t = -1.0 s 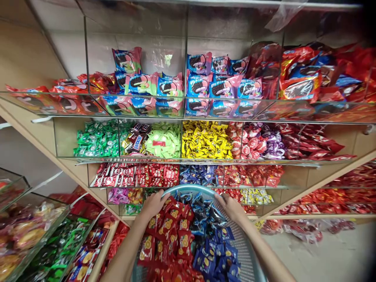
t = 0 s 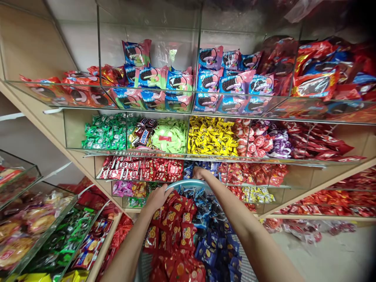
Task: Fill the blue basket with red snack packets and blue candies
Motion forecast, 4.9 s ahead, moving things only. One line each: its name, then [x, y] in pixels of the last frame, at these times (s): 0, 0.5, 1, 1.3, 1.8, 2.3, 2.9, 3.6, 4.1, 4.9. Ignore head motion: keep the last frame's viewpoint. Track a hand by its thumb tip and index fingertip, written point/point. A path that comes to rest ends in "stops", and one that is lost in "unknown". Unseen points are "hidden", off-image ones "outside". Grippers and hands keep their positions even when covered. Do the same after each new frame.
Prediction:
blue plastic basket: [194, 247] [195, 247] [200, 251] [198, 249] [199, 245] [196, 243] [197, 243] [199, 247] [198, 246] [199, 244]
blue candy packet: hidden [197, 170] [204, 188] [215, 221] [201, 212] [176, 190] [173, 190] hidden hidden hidden
right hand: [189, 177]/[191, 176] [197, 178]/[194, 172] [209, 190]/[206, 182] [222, 224]/[216, 218] [208, 213]/[204, 208] [185, 191]/[177, 187] [182, 190]/[176, 173] [223, 234]/[210, 216] [230, 259]/[218, 247] [225, 183]/[223, 182]

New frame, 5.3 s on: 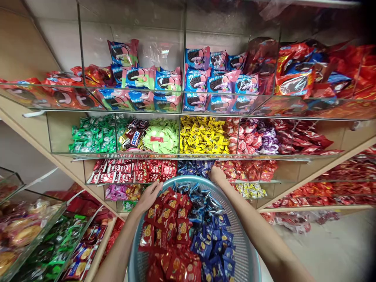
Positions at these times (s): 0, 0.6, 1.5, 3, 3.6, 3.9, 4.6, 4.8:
blue candy packet: [208, 166] [208, 172] [230, 225] [231, 234] [231, 234] [231, 234] hidden hidden
blue candy packet: hidden hidden hidden hidden [212, 174] [209, 186] [211, 230] hidden
right hand: [207, 172]/[210, 172] [209, 171]/[211, 175] [231, 221]/[231, 218] [213, 170]/[210, 172] [217, 179]/[217, 180] [218, 184]/[213, 181] [219, 229]/[211, 226] [220, 261]/[210, 257]

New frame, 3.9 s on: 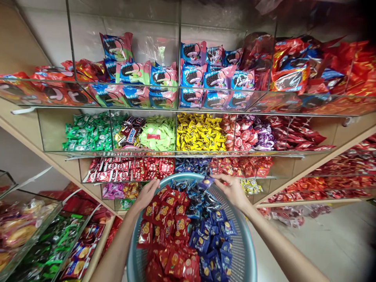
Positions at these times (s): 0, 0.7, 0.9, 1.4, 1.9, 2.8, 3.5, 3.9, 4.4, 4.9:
blue candy packet: [206, 183] [207, 225] hidden hidden hidden hidden hidden hidden hidden hidden
dark blue foil candy: hidden hidden hidden hidden hidden hidden [198, 195] [198, 214] hidden hidden
right hand: [215, 180]/[210, 177] [215, 224]/[207, 222] [217, 255]/[207, 251] outside [210, 169]/[210, 169] [211, 164]/[212, 164] [206, 192]/[210, 201] [205, 220]/[206, 225] [203, 223]/[205, 228] [191, 216]/[192, 216]

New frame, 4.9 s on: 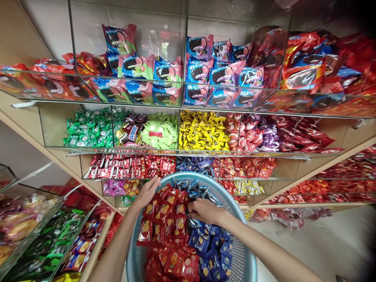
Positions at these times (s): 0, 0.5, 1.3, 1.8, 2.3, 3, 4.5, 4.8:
dark blue foil candy: hidden hidden [210, 170] [211, 178] [209, 207] [204, 211] hidden hidden
right hand: [191, 215]/[192, 215] [208, 169]/[209, 173] [210, 173]/[212, 171] [216, 182]/[217, 186] [212, 209]/[218, 216] [207, 213]/[212, 218] [209, 170]/[207, 173] [212, 165]/[211, 169]

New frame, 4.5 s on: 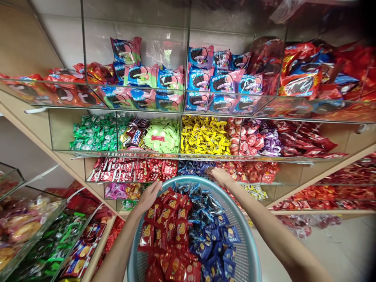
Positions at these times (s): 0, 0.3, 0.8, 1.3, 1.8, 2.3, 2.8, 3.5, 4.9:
dark blue foil candy: hidden [212, 170] [201, 198] [196, 208] hidden hidden hidden hidden hidden
right hand: [211, 174]/[209, 177] [214, 169]/[213, 173] [206, 198]/[205, 201] [200, 210]/[201, 210] [212, 173]/[209, 175] [208, 174]/[205, 172] [211, 174]/[205, 171] [217, 169]/[213, 169] [202, 198]/[199, 199]

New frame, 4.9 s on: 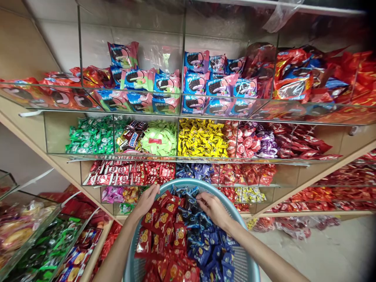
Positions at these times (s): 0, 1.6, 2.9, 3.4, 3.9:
right hand: [200, 202]/[197, 202] [188, 167]/[188, 166] [198, 192]/[198, 194] [194, 183]/[194, 182] [179, 179]/[183, 174]

